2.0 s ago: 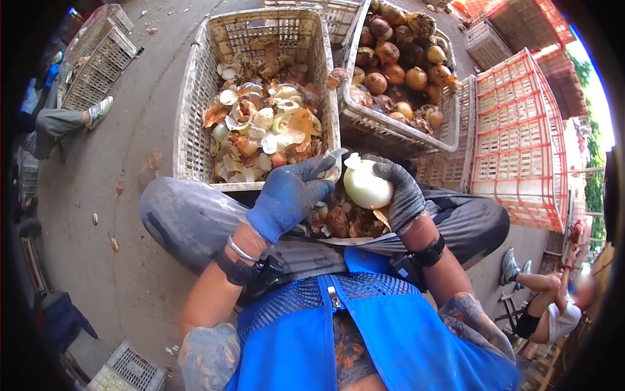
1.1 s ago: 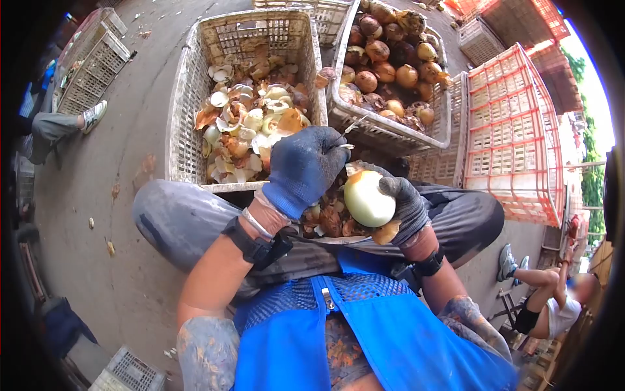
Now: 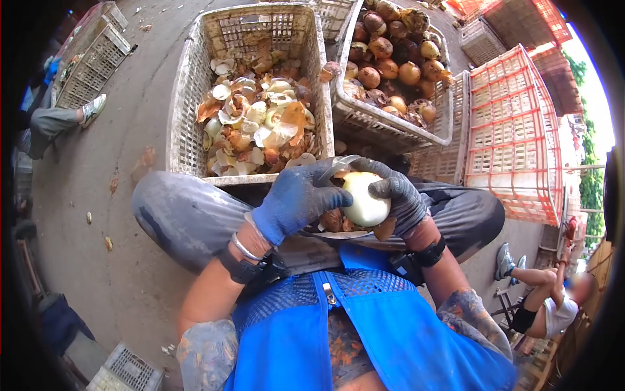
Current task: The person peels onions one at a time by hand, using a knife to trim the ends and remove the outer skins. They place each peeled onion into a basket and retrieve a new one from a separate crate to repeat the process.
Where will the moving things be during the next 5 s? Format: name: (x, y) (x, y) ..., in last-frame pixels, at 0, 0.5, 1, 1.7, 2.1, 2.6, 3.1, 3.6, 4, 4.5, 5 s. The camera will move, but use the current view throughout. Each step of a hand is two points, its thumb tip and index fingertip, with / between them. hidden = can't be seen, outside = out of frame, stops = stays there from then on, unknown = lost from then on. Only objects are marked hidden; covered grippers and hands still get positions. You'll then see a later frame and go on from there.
curved knife: (344, 161) (350, 156) (347, 154) (361, 144) (336, 158) (304, 153) (319, 158) (290, 111) (278, 143) (259, 204) (303, 225)
large pale onion: (365, 198) (366, 191) (378, 173) (381, 141) (359, 153) (344, 159) (346, 154) (328, 158) (327, 143) (278, 144) (556, 134)
left hand: (346, 194)/(348, 172) (344, 175)/(340, 174) (324, 165)/(338, 138) (333, 147)/(343, 109) (307, 156)/(328, 123) (290, 156)/(305, 120) (290, 153)/(307, 127) (283, 137)/(291, 112) (302, 152)/(297, 119) (254, 151)/(262, 111) (322, 185)/(335, 183)
right hand: (377, 184)/(351, 163) (384, 179)/(363, 165) (393, 172)/(384, 138) (404, 141)/(380, 123) (382, 148)/(362, 128) (345, 172)/(350, 124) (361, 153)/(352, 108) (330, 171)/(343, 100) (329, 161)/(351, 86) (347, 134)/(355, 97) (548, 153)/(526, 116)

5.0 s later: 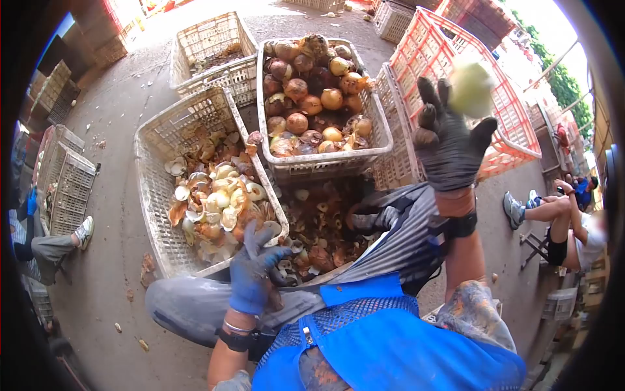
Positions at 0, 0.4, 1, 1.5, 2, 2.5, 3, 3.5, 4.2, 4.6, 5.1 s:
curved knife: (272, 288) (269, 248) (245, 219) (220, 184) (240, 192) (271, 248) (275, 247) (280, 251) (259, 253) (246, 255) (267, 256)
large blemished brown onion: (362, 127) (362, 127) (349, 120) (268, 173) (304, 188) (289, 215) (293, 232) (309, 238) (264, 226) (279, 236) (285, 246)
left hand: (274, 252)/(285, 245) (286, 277)/(285, 247) (263, 237)/(255, 207) (251, 206)/(246, 172) (275, 230)/(274, 182) (252, 262)/(244, 233) (264, 246)/(257, 217) (263, 246)/(267, 214) (256, 251)/(242, 223) (244, 259)/(239, 235) (248, 252)/(247, 227)
right hand: (471, 114)/(427, 93) (365, 123)/(354, 108) (354, 128)/(338, 111) (274, 196)/(265, 133) (330, 218)/(297, 144) (305, 224)/(281, 181) (307, 228)/(281, 206) (314, 204)/(284, 224) (265, 223)/(254, 193) (286, 220)/(268, 220) (285, 220)/(265, 231)

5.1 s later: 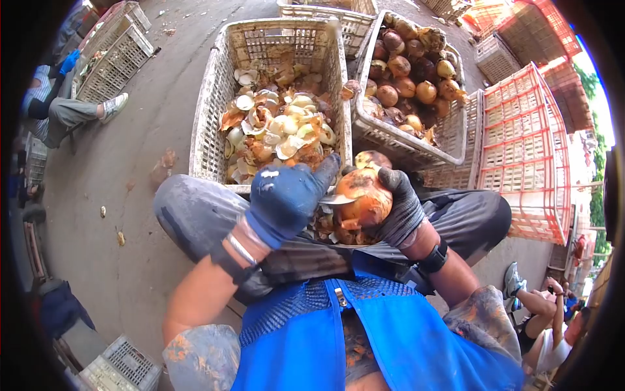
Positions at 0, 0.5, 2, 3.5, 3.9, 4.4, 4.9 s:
curved knife: (336, 199) (303, 164) hidden (297, 132) (316, 140) (350, 169) (347, 187)
large blemished brown onion: (362, 197) (359, 176) (357, 172) (350, 183) (363, 188) (381, 180) (372, 187)
left hand: (316, 186)/(332, 160) (321, 185)/(315, 152) (313, 178)/(318, 149) (315, 152)/(314, 137) (332, 159)/(323, 134) (344, 186)/(352, 160) (324, 194)/(339, 167)
right hand: (384, 171)/(347, 173) (374, 171)/(350, 154) (382, 163)/(352, 159) (368, 160)/(345, 161) (375, 156)/(347, 149) (408, 168)/(387, 154) (392, 179)/(373, 158)

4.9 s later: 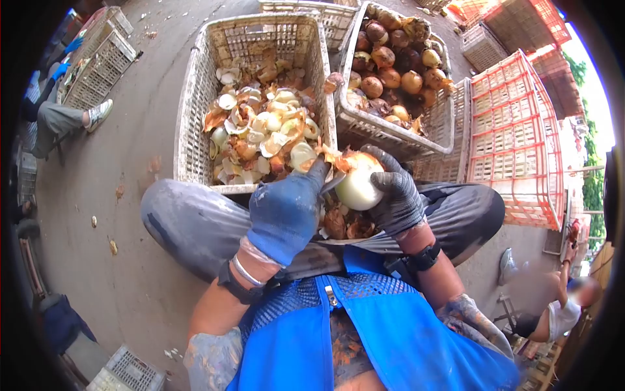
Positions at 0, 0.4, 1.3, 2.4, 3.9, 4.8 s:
curved knife: (333, 182) (321, 180) (333, 167) hidden (305, 170) (288, 153)
large blemished brown onion: (358, 181) (358, 185) (362, 177) (346, 154) (336, 187) (576, 140)
left hand: (309, 191)/(323, 163) (307, 200)/(322, 175) (321, 183)/(328, 162) (310, 178)/(309, 144) (285, 171)/(309, 142) (280, 176)/(285, 168)
right hand: (379, 172)/(358, 151) (373, 177)/(357, 155) (384, 169)/(358, 157) (352, 161)/(354, 128) (347, 189)/(316, 160) (557, 149)/(532, 119)

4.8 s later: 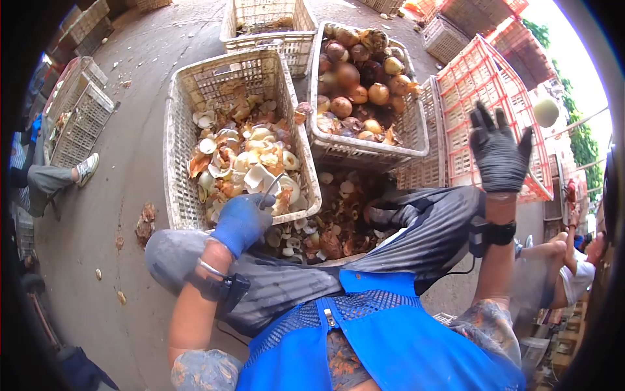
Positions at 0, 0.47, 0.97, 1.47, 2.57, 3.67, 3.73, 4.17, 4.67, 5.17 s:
curved knife: (270, 189) (269, 168) (238, 111) (285, 162) (313, 193) (324, 189) (323, 191) (305, 212) (270, 179) (257, 194)
small reddish-brown onion: (341, 107) (341, 107) (332, 105) (346, 114) (335, 179) (328, 191) (327, 187) (323, 194) (303, 195) (292, 177)
left hand: (268, 211)/(271, 203) (264, 180)/(270, 175) (255, 131)/(250, 122) (302, 192)/(296, 160) (290, 210)/(288, 170) (297, 211)/(294, 173) (296, 215)/(294, 175) (284, 215)/(293, 179) (289, 199)/(284, 189) (274, 207)/(269, 173)
right hand: (527, 127)/(496, 105) (373, 112)/(374, 109) (336, 113)/(333, 100) (348, 131)/(343, 99) (325, 208)/(334, 131) (313, 221)/(324, 155) (314, 214)/(324, 149) (322, 212)/(308, 162) (294, 220)/(298, 152) (300, 206)/(297, 147)

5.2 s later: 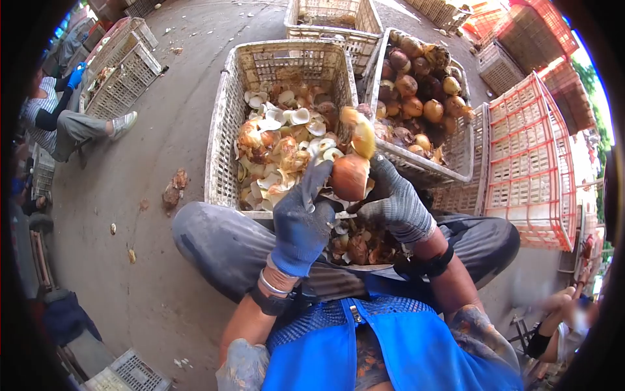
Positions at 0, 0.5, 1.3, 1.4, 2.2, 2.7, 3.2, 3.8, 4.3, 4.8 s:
curved knife: (310, 186) (354, 206) (325, 188) (329, 187) (354, 210) (328, 179) (351, 205) (302, 155) (314, 142) (301, 146)
small reddish-brown onion: (350, 177) (375, 186) (371, 197) (362, 200) (392, 184) (386, 187) (376, 187) (376, 197) (368, 202) (371, 196)
left hand: (324, 203)/(326, 168) (325, 219)/(343, 188) (346, 222)/(345, 190) (344, 224)/(343, 190) (345, 231)/(354, 206) (342, 207)/(342, 183) (342, 213)/(347, 190) (334, 179)/(346, 185) (333, 165)/(328, 164) (325, 154)/(312, 140)
right hand: (355, 207)/(360, 148) (379, 199)/(363, 179) (380, 194)/(359, 177) (368, 195)/(354, 173) (373, 206)/(392, 160) (379, 195)/(383, 165) (365, 196)/(376, 166) (372, 219)/(372, 165) (388, 191)/(358, 183) (356, 213)/(352, 190)

